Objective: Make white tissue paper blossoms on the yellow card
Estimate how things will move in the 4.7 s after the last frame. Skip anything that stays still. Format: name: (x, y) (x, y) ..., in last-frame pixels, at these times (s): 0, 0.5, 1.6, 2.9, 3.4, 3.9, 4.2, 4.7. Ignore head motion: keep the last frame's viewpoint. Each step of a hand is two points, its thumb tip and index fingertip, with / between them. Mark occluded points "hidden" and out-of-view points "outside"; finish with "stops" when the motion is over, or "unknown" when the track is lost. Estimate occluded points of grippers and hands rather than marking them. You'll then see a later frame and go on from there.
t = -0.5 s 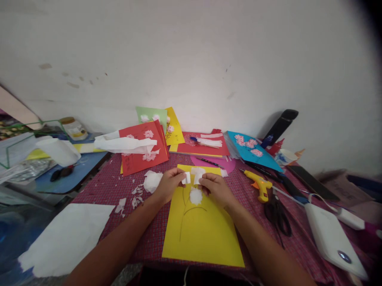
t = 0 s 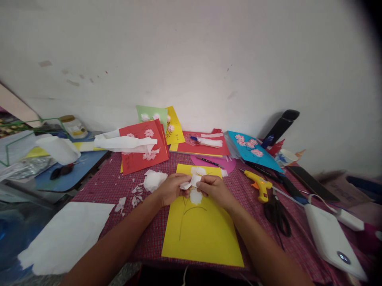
left hand: (192, 180)/(193, 184) (195, 184)/(192, 191) (195, 187)/(195, 186) (195, 186)/(194, 187) (197, 188)/(195, 187) (198, 189)/(196, 188) (197, 187)/(194, 189) (195, 184)/(192, 187)
right hand: (198, 184)/(201, 191) (198, 182)/(202, 187) (202, 176)/(202, 183) (197, 181)/(200, 187) (199, 179)/(201, 186) (199, 179)/(201, 186) (198, 180)/(200, 187) (198, 185)/(198, 183)

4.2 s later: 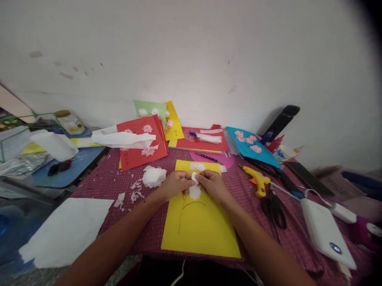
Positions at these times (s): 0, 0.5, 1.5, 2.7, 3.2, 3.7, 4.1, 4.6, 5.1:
small folded white tissue paper piece: (195, 177) (192, 176) (190, 171) (194, 177) (193, 173) (192, 172) (193, 177) stops
left hand: (196, 182)/(193, 184) (194, 179)/(191, 183) (189, 173)/(186, 177) (194, 181)/(192, 182) (191, 177)/(189, 181) (191, 175)/(189, 179) (194, 179)/(193, 181) stops
right hand: (197, 176)/(199, 182) (197, 180)/(196, 179) (208, 173)/(208, 176) (200, 176)/(200, 178) (213, 166)/(212, 169) (202, 180)/(197, 176) (197, 180)/(196, 182) stops

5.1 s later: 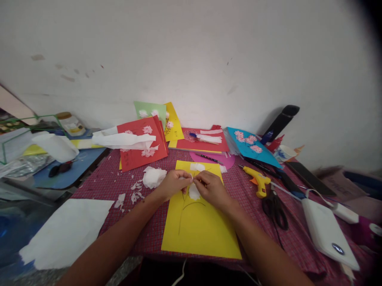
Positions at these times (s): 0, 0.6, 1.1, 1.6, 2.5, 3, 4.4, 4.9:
small folded white tissue paper piece: (193, 179) (192, 179) (192, 179) (193, 179) (187, 170) (190, 174) (191, 179) (190, 179)
left hand: (193, 180)/(192, 182) (194, 180)/(193, 182) (193, 182)/(192, 184) (192, 181)/(191, 182) (185, 174)/(182, 175) (189, 178)/(187, 178) (191, 174)/(195, 170) (194, 180)/(194, 173)
right hand: (197, 180)/(198, 185) (197, 179)/(198, 185) (195, 181)/(195, 184) (199, 178)/(199, 183) (208, 172)/(205, 175) (205, 173)/(201, 171) (194, 182)/(193, 182) (194, 181)/(194, 182)

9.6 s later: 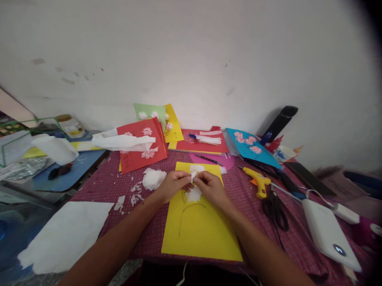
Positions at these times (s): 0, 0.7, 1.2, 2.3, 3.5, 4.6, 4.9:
small folded white tissue paper piece: (193, 176) (192, 179) (193, 180) (181, 165) (187, 171) (195, 177) (193, 177)
left hand: (192, 179)/(194, 180) (191, 179)/(193, 184) (192, 181)/(193, 184) (181, 168)/(179, 170) (186, 174)/(186, 173) (194, 180)/(194, 181) (192, 178)/(191, 182)
right hand: (196, 179)/(198, 184) (193, 182)/(195, 184) (197, 181)/(199, 186) (201, 180)/(196, 181) (203, 175)/(202, 178) (199, 176)/(200, 180) (202, 175)/(203, 175)

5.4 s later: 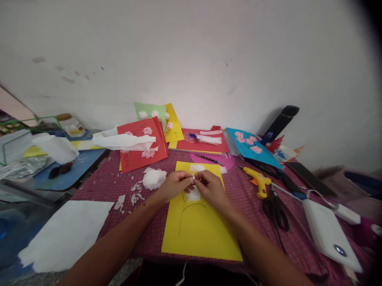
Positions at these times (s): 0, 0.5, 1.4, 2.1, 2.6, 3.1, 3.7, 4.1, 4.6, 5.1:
small folded white tissue paper piece: (193, 177) (193, 177) (193, 174) (193, 179) (193, 180) (193, 181) (193, 181) (192, 180) (194, 180) (187, 170)
left hand: (194, 180)/(194, 183) (192, 178)/(193, 184) (188, 173)/(189, 178) (190, 178)/(192, 177) (193, 180)/(193, 180) (193, 179)/(193, 180) (193, 179)/(193, 182) (194, 179)/(192, 182) (193, 179)/(192, 183) (184, 169)/(182, 171)
right hand: (197, 180)/(195, 181) (197, 181)/(195, 181) (198, 175)/(200, 179) (196, 180)/(196, 180) (196, 178)/(197, 180) (196, 178)/(197, 180) (196, 179)/(197, 182) (196, 180)/(196, 181) (197, 178)/(198, 183) (207, 173)/(207, 177)

